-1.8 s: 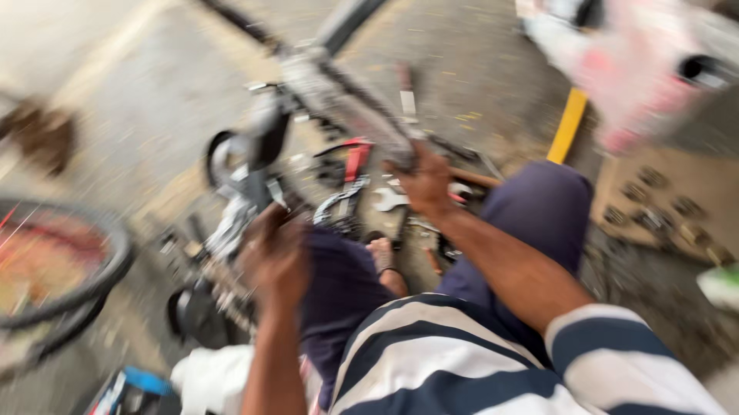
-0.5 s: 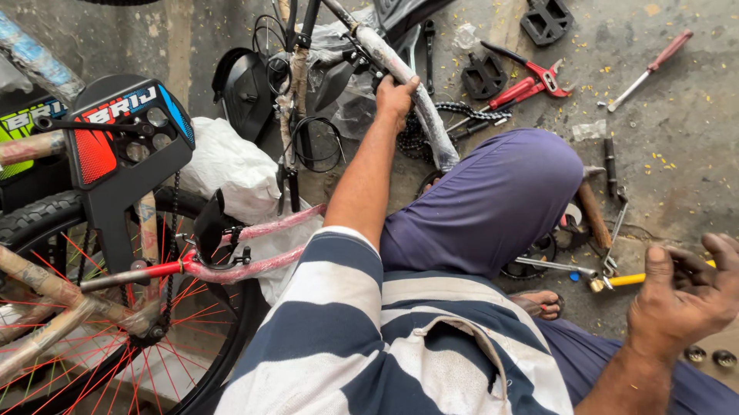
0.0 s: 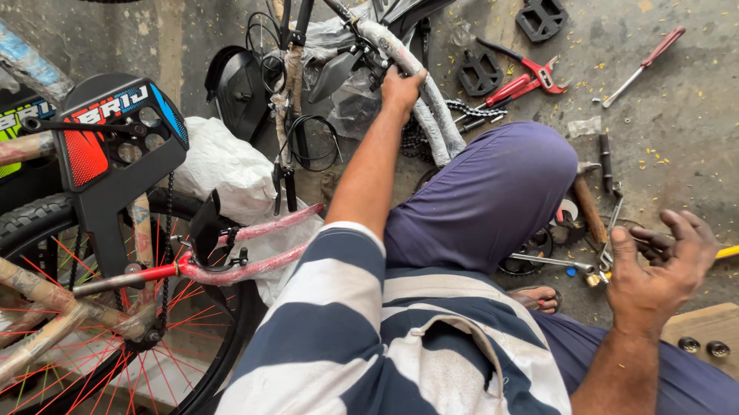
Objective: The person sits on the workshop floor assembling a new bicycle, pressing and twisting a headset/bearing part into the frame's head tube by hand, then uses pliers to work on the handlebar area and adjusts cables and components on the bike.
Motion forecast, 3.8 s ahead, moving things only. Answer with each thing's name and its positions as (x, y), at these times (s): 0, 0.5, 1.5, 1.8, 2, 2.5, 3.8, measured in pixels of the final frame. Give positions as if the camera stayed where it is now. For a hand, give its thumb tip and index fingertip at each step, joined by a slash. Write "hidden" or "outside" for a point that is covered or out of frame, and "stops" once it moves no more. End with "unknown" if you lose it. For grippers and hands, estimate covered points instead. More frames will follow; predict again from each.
red bicycle fork with black mudguard: (189, 265) (199, 281) (219, 237) (237, 134) outside outside (587, 18)
left hand: (432, 64)/(410, 55) (349, 246)/(342, 243) (242, 216)/(250, 226) (299, 172)/(289, 152) (320, 110)/(321, 45) outside/(735, 107) (644, 144)/(600, 47)
right hand: (616, 232)/(663, 218) (651, 275)/(650, 271) (615, 339)/(675, 311) (637, 343)/(704, 322) (635, 342)/(705, 319) (738, 264)/outside outside

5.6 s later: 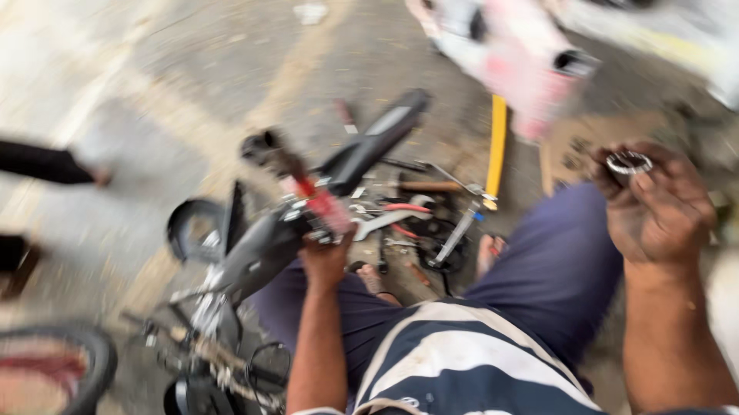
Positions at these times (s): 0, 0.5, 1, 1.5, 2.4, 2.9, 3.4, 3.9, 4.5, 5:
red bicycle fork with black mudguard: (326, 211) (350, 202) (383, 197) (392, 198) (392, 205) (396, 206) (396, 194) stops
silver ball bearing ring: (628, 163) (453, 184) (440, 133) (398, 185) (389, 201) (393, 206) (401, 182) (401, 182) (403, 181) (407, 179)
left hand: (354, 231)/(341, 220) (383, 234)/(347, 210) (409, 241)/(382, 207) (419, 246)/(389, 208) (424, 251)/(397, 209) (426, 255)/(400, 212) (418, 246)/(392, 213) stops
right hand: (642, 174)/(637, 158) (472, 177)/(454, 177) (446, 160)/(470, 99) (415, 194)/(417, 121) (407, 218)/(397, 167) (413, 237)/(383, 155) (424, 247)/(420, 167) (443, 235)/(433, 166) (410, 266)/(425, 185) (401, 259)/(411, 195)

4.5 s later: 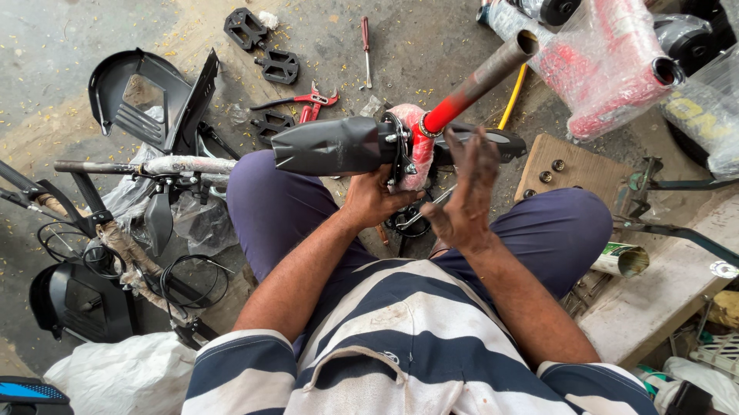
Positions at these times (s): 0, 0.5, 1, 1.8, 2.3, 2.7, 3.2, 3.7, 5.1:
red bicycle fork with black mudguard: (417, 136) (421, 136) (427, 136) (426, 137) (425, 136) (425, 133) (428, 118) (414, 124) (403, 125)
silver ball bearing ring: (428, 126) (433, 125) (435, 125) (438, 126) (437, 123) (437, 121) (429, 115) (421, 108) (408, 113)
left hand: (420, 198)/(406, 158) (419, 198)/(407, 152) (424, 201)/(415, 155) (425, 200)/(410, 159) (426, 198)/(409, 154) (427, 195)/(412, 145) (425, 177)/(414, 139) (423, 180)/(405, 143) (417, 178)/(395, 153)
right hand: (430, 207)/(479, 132) (421, 198)/(468, 135) (434, 173)/(448, 111) (426, 213)/(473, 138) (431, 213)/(464, 143) (510, 130)/(616, 58) (525, 106)/(550, 44) (690, 89)/outside (661, 89)/outside

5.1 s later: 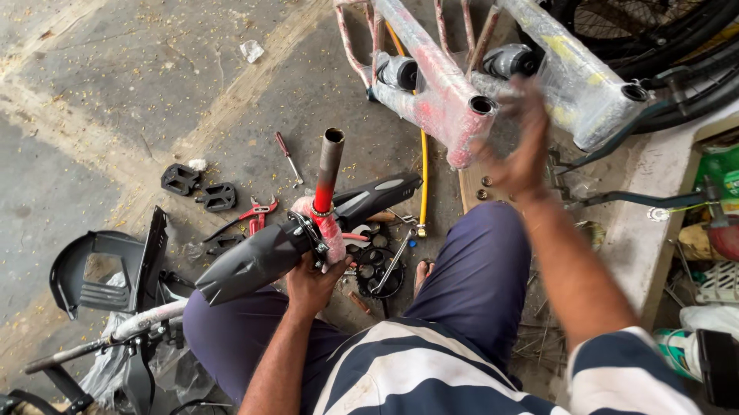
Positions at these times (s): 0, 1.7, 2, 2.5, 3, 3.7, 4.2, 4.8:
red bicycle fork with black mudguard: (321, 221) (285, 220) (288, 220) (281, 217) (273, 225) (264, 239) (271, 253) (259, 284)
pink bubble-wrapped bicycle frame: (445, 83) (342, 34) (328, 69) (283, 167) (306, 90) (290, 122) (263, 216) (257, 256)
silver ball bearing ring: (321, 211) (293, 203) (298, 201) (284, 203) hidden hidden hidden hidden
left hand: (348, 260)/(324, 245) (317, 241)/(293, 238) (326, 244)/(295, 235) (324, 244)/(294, 238) (316, 246)/(280, 238) (313, 253)/(305, 241) (320, 265)/(290, 264) (302, 288)/(279, 289)
right hand: (472, 141)/(529, 81) outside outside (246, 111)/(278, 83) (289, 181)/(263, 122) (280, 213)/(259, 155) (284, 231)/(259, 179) (278, 269)/(248, 216)

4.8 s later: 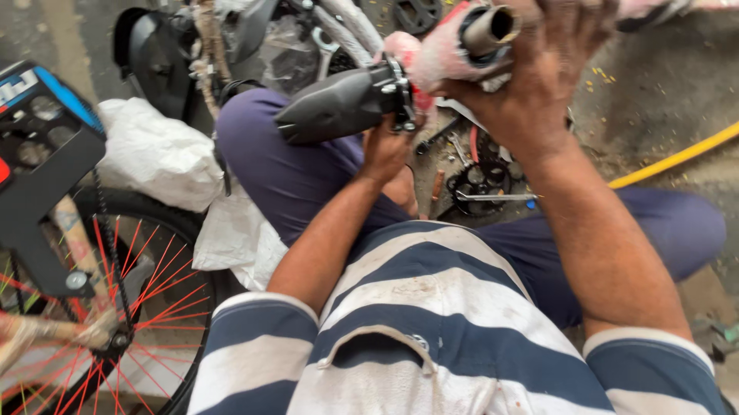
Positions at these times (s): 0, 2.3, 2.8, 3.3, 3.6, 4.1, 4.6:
red bicycle fork with black mudguard: (404, 67) hidden hidden hidden (395, 95) (377, 65) (370, 60)
pink bubble-wrapped bicycle frame: (462, 48) hidden hidden hidden outside outside outside
black threaded headset cup: hidden (644, 313) (642, 312) (668, 271) (693, 230) outside outside
right hand: (447, 83)/outside (631, 301)/(671, 323) (630, 300)/(669, 305) (645, 292)/(663, 299) (710, 248)/(709, 239) (530, 34)/outside (521, 45)/outside

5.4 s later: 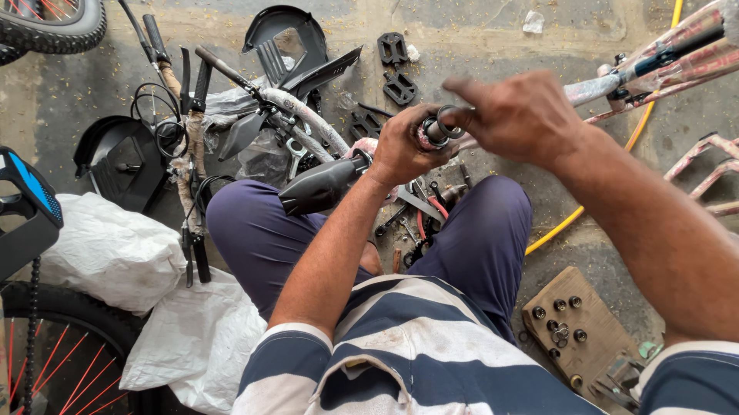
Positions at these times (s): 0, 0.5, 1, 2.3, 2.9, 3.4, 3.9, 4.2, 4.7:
pink bubble-wrapped bicycle frame: (583, 91) (571, 94) (579, 93) (573, 97) (573, 102) (574, 100) (575, 100) (573, 100) (568, 102)
right hand: (451, 140)/(438, 95) (452, 152)/(435, 107) (453, 148)/(437, 96) (451, 148)/(444, 107) (448, 143)/(463, 118) (445, 147)/(439, 105) (454, 151)/(440, 101) (450, 142)/(455, 103) (444, 139)/(464, 117)

